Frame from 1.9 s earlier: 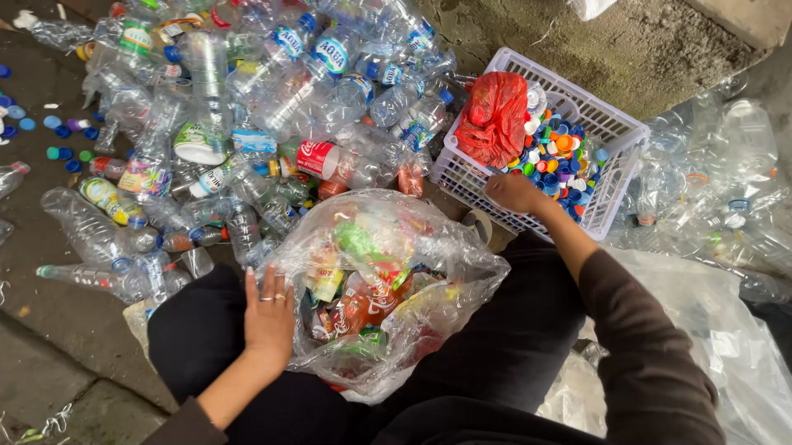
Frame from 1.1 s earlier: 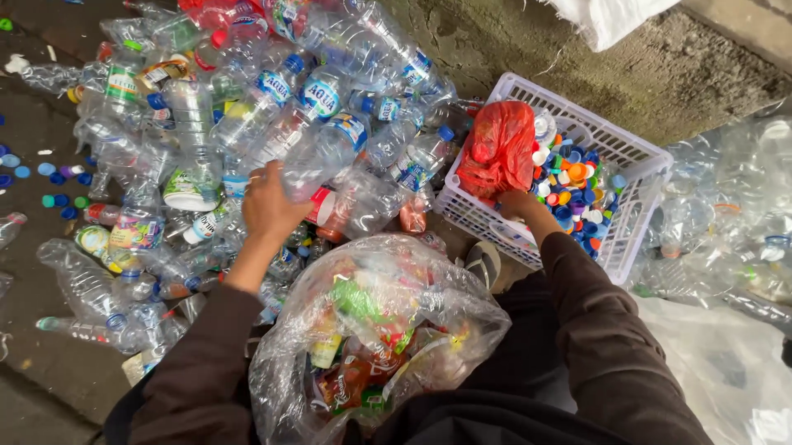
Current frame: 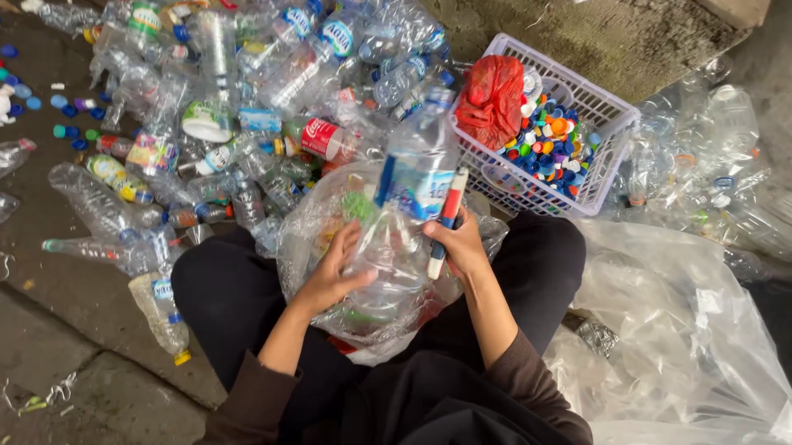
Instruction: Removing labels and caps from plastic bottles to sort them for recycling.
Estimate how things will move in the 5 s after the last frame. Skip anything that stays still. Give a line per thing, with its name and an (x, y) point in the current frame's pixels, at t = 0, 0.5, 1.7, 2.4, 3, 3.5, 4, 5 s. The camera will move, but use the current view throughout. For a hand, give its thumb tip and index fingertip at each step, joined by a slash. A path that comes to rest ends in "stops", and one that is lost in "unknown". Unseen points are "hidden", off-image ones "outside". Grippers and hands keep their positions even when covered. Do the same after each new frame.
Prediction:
large clear Aqua bottle: (402, 204) (371, 221) (360, 222) (350, 218) stops
blue Aqua label: (416, 188) (373, 211) (362, 212) (352, 212) (349, 208) (351, 212) (348, 209) (354, 213)
red and black utility knife: (447, 222) (415, 249) (388, 235) (381, 259) (397, 269) (380, 247) (389, 293) (399, 236)
left hand: (379, 275)/(358, 221) (375, 230)/(362, 210) (376, 217)/(340, 192) (366, 216)/(327, 188) (360, 213)/(327, 189) (363, 213)/(327, 188) (358, 214)/(325, 190) (376, 218)/(320, 188)
right hand: (415, 226)/(434, 216) (408, 241)/(420, 246) (386, 254)/(389, 233) (381, 281)/(384, 262) (392, 288)/(397, 270) (380, 268)/(382, 243) (387, 310)/(386, 291) (392, 243)/(397, 231)

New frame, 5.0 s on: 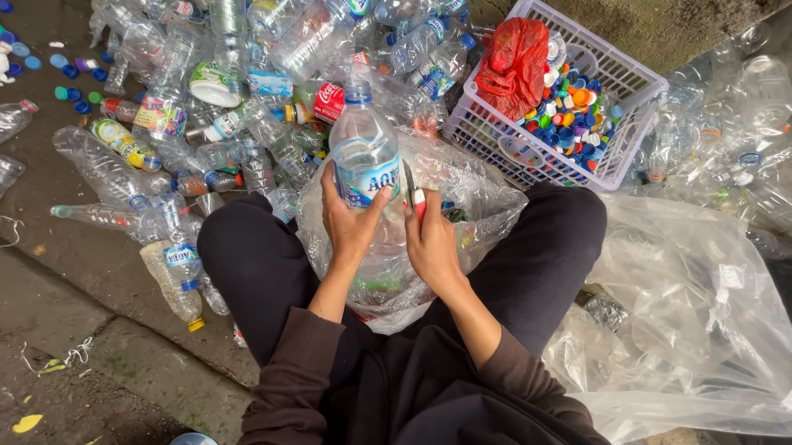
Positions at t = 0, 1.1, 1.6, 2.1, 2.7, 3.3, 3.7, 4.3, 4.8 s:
large clear Aqua bottle: (368, 179) (357, 169) (362, 174) (357, 169) (360, 170) (366, 168) (358, 169) (317, 188) (333, 205)
blue Aqua label: (369, 180) (364, 185) (369, 196) (366, 188) (360, 183) (349, 189) (365, 154) (368, 162) (396, 146)
red and black utility knife: (417, 204) (405, 225) (407, 212) (405, 226) (405, 216) (421, 203) (439, 177) (420, 196) (440, 167)
left hand: (393, 185)/(335, 153) (392, 187)/(326, 160) (397, 198)/(326, 166) (388, 190)/(324, 161) (391, 194)/(335, 165) (397, 200)/(360, 170) (368, 190)/(348, 169) (266, 192)/(337, 173) (283, 190)/(349, 177)
right hand: (410, 211)/(414, 199) (406, 229)/(397, 202) (406, 214)/(419, 187) (404, 230)/(412, 193) (404, 222)/(410, 185) (423, 199)/(409, 168) (441, 180)/(431, 151) (424, 196)/(413, 180) (445, 172)/(442, 151)

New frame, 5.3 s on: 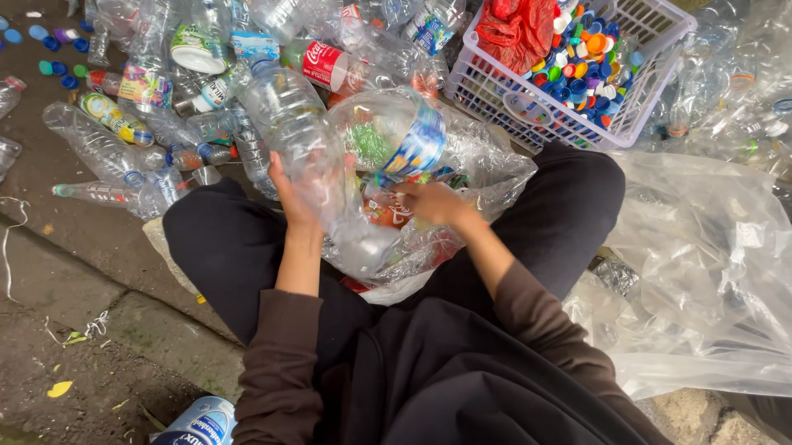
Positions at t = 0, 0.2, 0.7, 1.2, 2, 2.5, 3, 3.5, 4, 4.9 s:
large clear Aqua bottle: (306, 155) (287, 136) (244, 127) (301, 123) (394, 156) (393, 154) (385, 166) (380, 173) (385, 167) (380, 137)
blue Aqua label: (418, 145) (420, 182) (418, 211) hidden hidden hidden hidden hidden hidden hidden
red and black utility knife: (451, 215) (454, 239) (496, 197) (458, 153) (443, 182) (443, 179) (438, 165) (431, 143) (428, 155) (442, 152)
left hand: (260, 155)/(307, 149) (246, 151)/(289, 133) (228, 158)/(261, 118) (346, 182)/(330, 126) (396, 175)/(373, 162) (387, 178)/(375, 157) (380, 169)/(367, 137) (375, 160)/(361, 150) (373, 152)/(352, 126) (355, 147)/(359, 135)
right hand: (401, 195)/(393, 192) (410, 249)/(414, 249) (445, 205)/(438, 203) (426, 173)/(432, 150) (405, 192)/(419, 183) (400, 197)/(417, 191) (404, 198)/(415, 177) (394, 170)/(411, 155) (395, 187)/(406, 174) (406, 166)/(418, 160)

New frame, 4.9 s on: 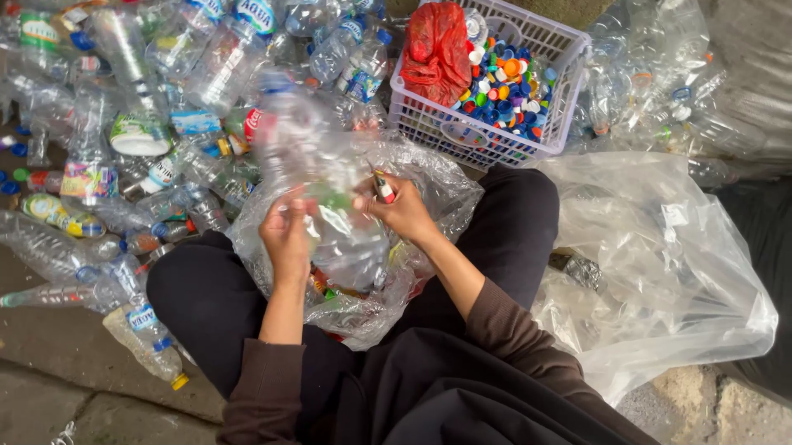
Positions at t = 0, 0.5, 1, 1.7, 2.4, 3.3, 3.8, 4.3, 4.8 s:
large clear Aqua bottle: (324, 185) (427, 114) (756, 107) (661, 154) stops
red and black utility knife: (384, 189) (480, 183) (691, 168) (605, 285) (517, 126) (454, 135) (408, 159) (415, 134) (408, 127)
Coca-Cola bottle with red label: (264, 126) (264, 126) (264, 126) (264, 126) (264, 126) (255, 113) (288, 184) (330, 211) (348, 240)
red bottle cap: hidden hidden hidden hidden hidden hidden (277, 87) (385, 142) (376, 136)
left hand: (299, 199)/(302, 187) (261, 191)/(245, 174) (242, 197)/(232, 180) (129, 155)/(122, 139) (256, 153)/(255, 160) (250, 104)/(276, 123) (320, 247)/(270, 215) (326, 268)/(284, 222) (333, 312)/(327, 242)
right hand: (352, 207)/(362, 200) (473, 153)/(480, 150) (688, 132)/(689, 131) (584, 272)/(588, 268) (524, 79)/(527, 71) (456, 79)/(433, 101) (371, 139)/(369, 138) (377, 139)/(383, 136) (374, 138)/(367, 130)

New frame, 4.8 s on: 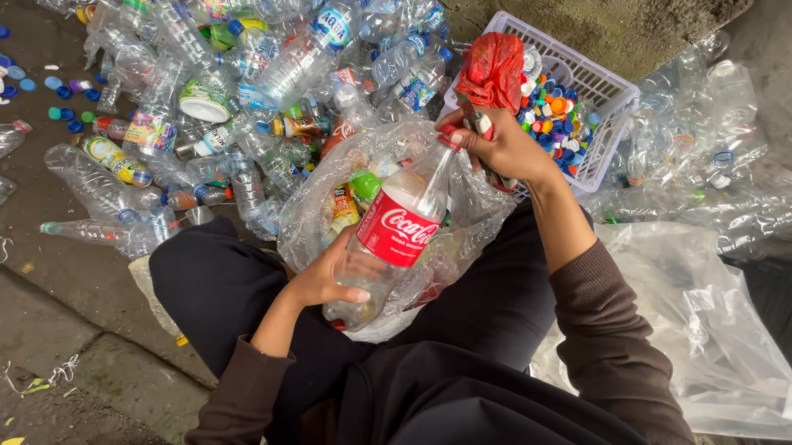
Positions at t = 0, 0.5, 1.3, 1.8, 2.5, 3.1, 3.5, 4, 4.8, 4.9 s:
red and black utility knife: (485, 133) (487, 145) (463, 170) (469, 176) (542, 156) (410, 267) (396, 258) (388, 248) (363, 298) (369, 294)
Coca-Cola bottle with red label: (396, 232) (397, 246) (374, 263) (375, 253) (372, 225) (365, 234) (367, 237) (355, 234) (344, 227) (334, 221)
red bottle cap: (450, 136) (447, 141) (432, 170) (450, 163) hidden hidden hidden hidden hidden hidden
left hand: (365, 301)/(370, 230) (359, 276)/(396, 241) (297, 286)/(343, 260) (321, 291)/(375, 262) (374, 282)/(363, 226) (365, 243)/(344, 212) (375, 244)/(352, 220) (368, 238)/(343, 216) (352, 232)/(325, 209) (344, 227)/(318, 206)
right hand: (450, 137)/(442, 128) (459, 146)/(442, 133) (439, 167)/(424, 164) (457, 175)/(457, 158) (549, 126)/(561, 130) (408, 244)/(409, 228) (393, 268)/(402, 240) (384, 264)/(390, 245) (366, 313)/(367, 296) (372, 313)/(374, 296)

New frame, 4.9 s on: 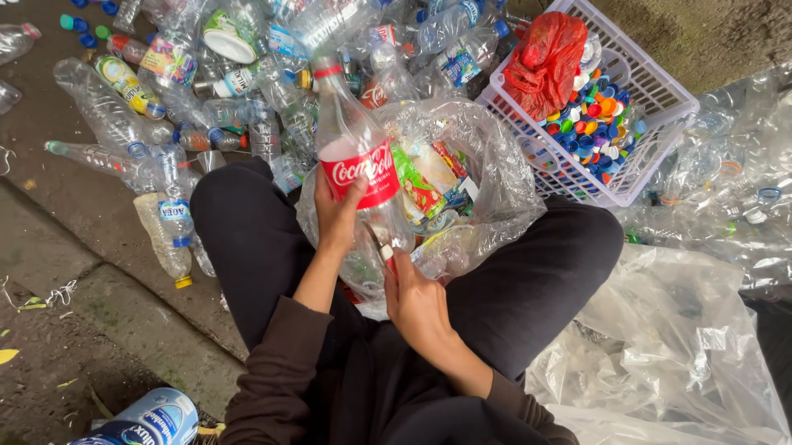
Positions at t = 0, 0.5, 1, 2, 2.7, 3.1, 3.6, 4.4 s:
red and black utility knife: (386, 253) (404, 214) (425, 235) (410, 246) (419, 213) (440, 201) (420, 233) (416, 233)
Coca-Cola bottle with red label: (360, 176) (362, 184) (357, 181) (359, 181) (365, 188) (377, 193) (372, 188) (373, 183)
left hand: (370, 182)/(345, 157) (374, 183)/(349, 156) (361, 182)/(341, 157) (360, 182)/(346, 163) (370, 188)/(351, 162) (390, 202)/(362, 175) (373, 185)/(352, 162) (379, 187)/(353, 165)
right hand: (387, 273)/(390, 256) (403, 231)/(410, 211) (420, 250)/(423, 233) (408, 257)/(410, 240) (395, 225)/(415, 220) (419, 205)/(431, 215) (422, 242)/(420, 205) (419, 229)/(409, 195)

